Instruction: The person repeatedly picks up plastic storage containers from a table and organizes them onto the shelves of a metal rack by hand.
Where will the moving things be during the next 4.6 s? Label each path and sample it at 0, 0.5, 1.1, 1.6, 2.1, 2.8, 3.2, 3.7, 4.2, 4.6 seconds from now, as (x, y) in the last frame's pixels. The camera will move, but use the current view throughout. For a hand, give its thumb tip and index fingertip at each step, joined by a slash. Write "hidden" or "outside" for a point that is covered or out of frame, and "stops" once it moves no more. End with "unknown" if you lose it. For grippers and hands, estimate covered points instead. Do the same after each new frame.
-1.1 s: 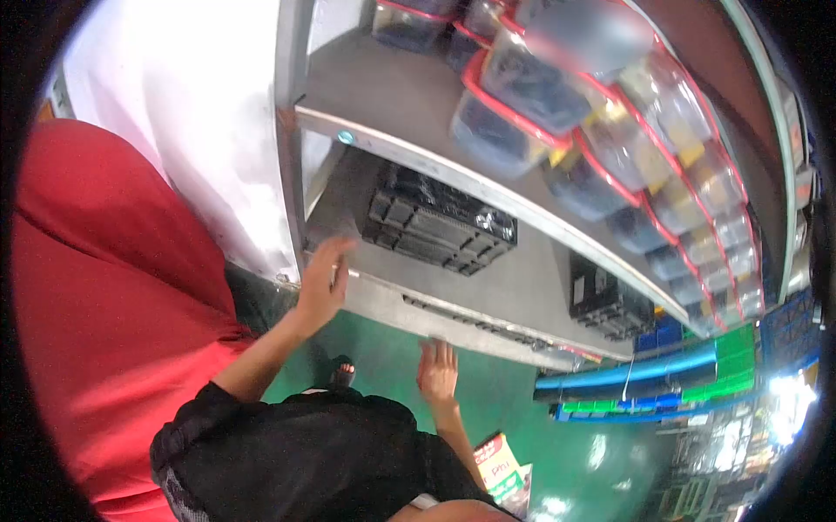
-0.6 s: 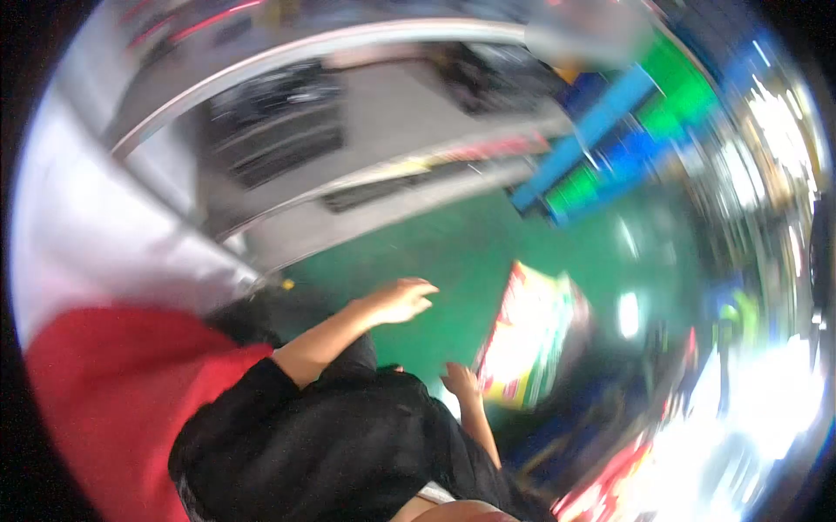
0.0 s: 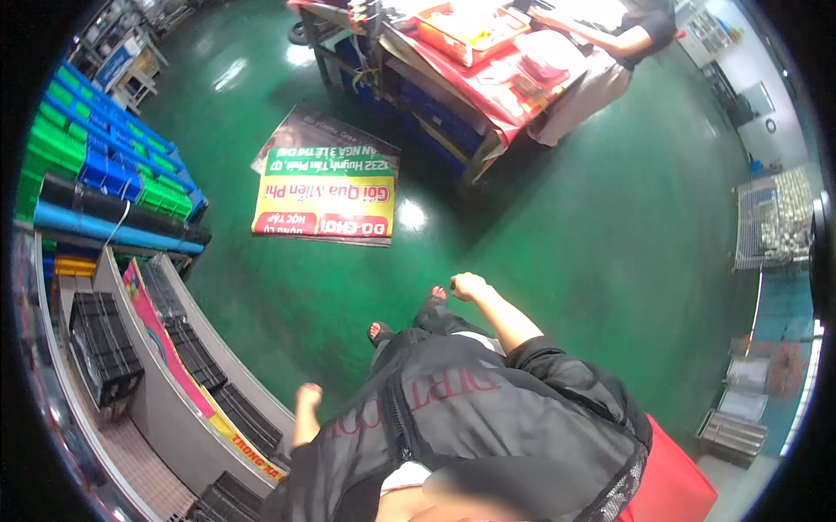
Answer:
stack of two clear plastic containers with red lids: (545, 60) (545, 60) (545, 60) (545, 60) (545, 60) (545, 60) (545, 60) (545, 77) (471, 204) (343, 510)
left hand: (319, 387)/(318, 388) (414, 219)/(409, 218) (391, 393)/(379, 390) (400, 521)/(393, 519) (401, 513)/(395, 510) (408, 337)/(398, 331) (518, 92)/(513, 92) (509, 70)/(511, 73) (444, 264)/(435, 247) outside
right hand: (454, 296)/(452, 289) (537, 236)/(535, 233) (445, 230)/(443, 228) (407, 463)/(403, 463) (397, 433)/(390, 432) (488, 203)/(487, 200) (583, 74)/(575, 77) (554, 63)/(546, 65) (452, 168)/(433, 179) (329, 447)/(304, 440)

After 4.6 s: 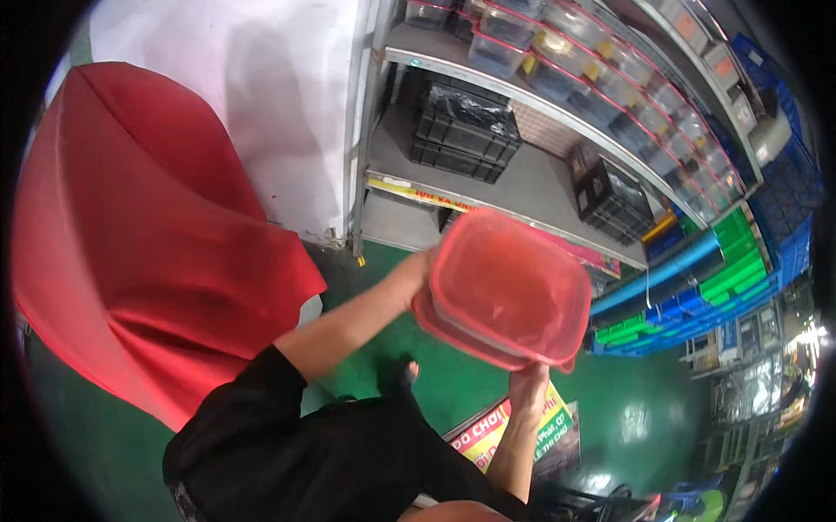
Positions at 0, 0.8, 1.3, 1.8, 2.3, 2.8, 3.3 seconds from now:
stack of two clear plastic containers with red lids: (503, 290) (480, 51) (459, 27) (433, 11) (430, 14) (437, 11) (436, 0)
left hand: (453, 246)/(465, 251) (434, 20)/(443, 30) (401, 5)/(419, 10) (369, 5)/outside (384, 9)/(394, 16) (392, 14)/(399, 19) (371, 35)/(377, 33)
right hand: (539, 350)/(538, 330) (471, 87)/(534, 85) (438, 55)/(492, 56) (416, 29)/(468, 30) (426, 29)/(460, 30) (442, 42)/(462, 39) (377, 60)/(378, 56)

